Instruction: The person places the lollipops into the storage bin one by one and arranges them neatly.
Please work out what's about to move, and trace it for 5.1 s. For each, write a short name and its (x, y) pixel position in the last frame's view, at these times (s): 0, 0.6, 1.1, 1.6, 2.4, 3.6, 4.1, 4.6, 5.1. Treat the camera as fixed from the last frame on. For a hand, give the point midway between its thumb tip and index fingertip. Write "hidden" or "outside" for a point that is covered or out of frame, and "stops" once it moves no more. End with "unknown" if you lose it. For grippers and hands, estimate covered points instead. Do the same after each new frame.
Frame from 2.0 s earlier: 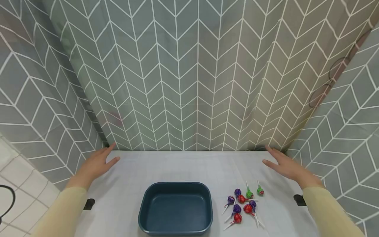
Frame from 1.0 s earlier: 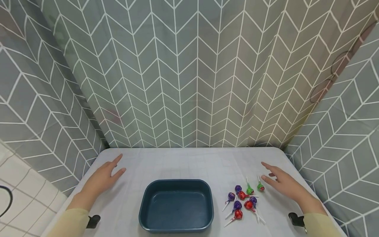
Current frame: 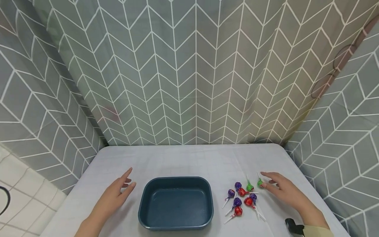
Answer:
green lollipop: (260, 183) (260, 183) (260, 183) (259, 185) (260, 179) (253, 175) (246, 175) (237, 178) (229, 170)
left hand: (131, 178) (142, 187) (145, 189) (145, 192) stops
right hand: (262, 181) (260, 184) (259, 186) (258, 189) (258, 183) (250, 177) (245, 172) (235, 177) (225, 171)

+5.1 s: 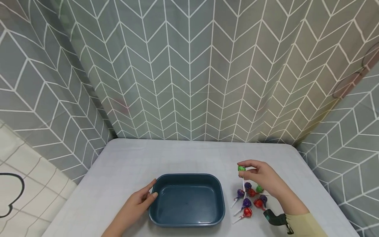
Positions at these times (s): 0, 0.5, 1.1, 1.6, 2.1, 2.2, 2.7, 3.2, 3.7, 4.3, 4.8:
green lollipop: (242, 170) (222, 169) (196, 175) (181, 178) (168, 188) (166, 190) (163, 194) (160, 197) stops
right hand: (238, 171) (219, 171) (193, 177) (177, 181) (165, 191) (163, 193) (160, 198) (157, 202) (157, 203) (163, 193) (178, 180)

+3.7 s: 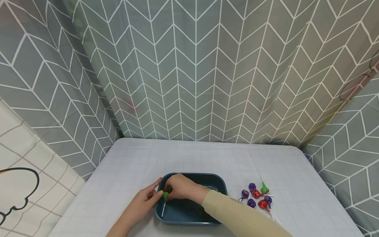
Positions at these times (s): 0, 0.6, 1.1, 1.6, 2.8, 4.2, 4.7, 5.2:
green lollipop: (264, 189) (264, 189) (264, 189) (264, 189) (264, 189) (266, 186) (267, 183) (268, 174)
right hand: (162, 201) (168, 191) (184, 179) (206, 172) (259, 171) (262, 187) (263, 185) (266, 177)

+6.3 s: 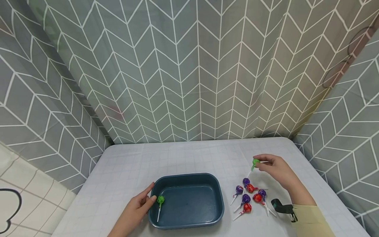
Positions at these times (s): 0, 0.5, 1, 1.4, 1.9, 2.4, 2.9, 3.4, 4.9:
green lollipop: (255, 163) (254, 163) (252, 164) (246, 162) (226, 161) (200, 168) (183, 178) (170, 187) (163, 194)
right hand: (254, 162) (253, 163) (251, 164) (245, 163) (226, 162) (199, 170) (181, 182) (168, 190) (162, 199)

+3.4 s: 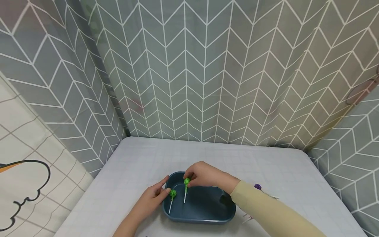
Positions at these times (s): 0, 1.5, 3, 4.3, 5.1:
green lollipop: (187, 182) (178, 189) stops
right hand: (184, 185) (176, 193) (178, 190) (212, 170) (244, 172)

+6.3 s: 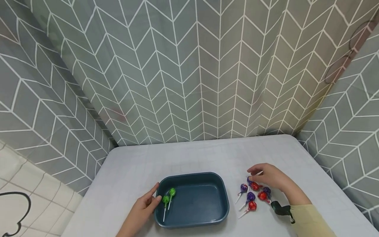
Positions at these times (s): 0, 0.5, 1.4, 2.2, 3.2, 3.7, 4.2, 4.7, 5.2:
purple lollipop: (250, 180) (250, 180) (250, 168) (242, 164) (204, 170) (188, 178) (178, 184) (175, 193) (176, 198)
right hand: (249, 178) (247, 181) (248, 169) (239, 165) (202, 173) (185, 182) (175, 188) (173, 197) (174, 202)

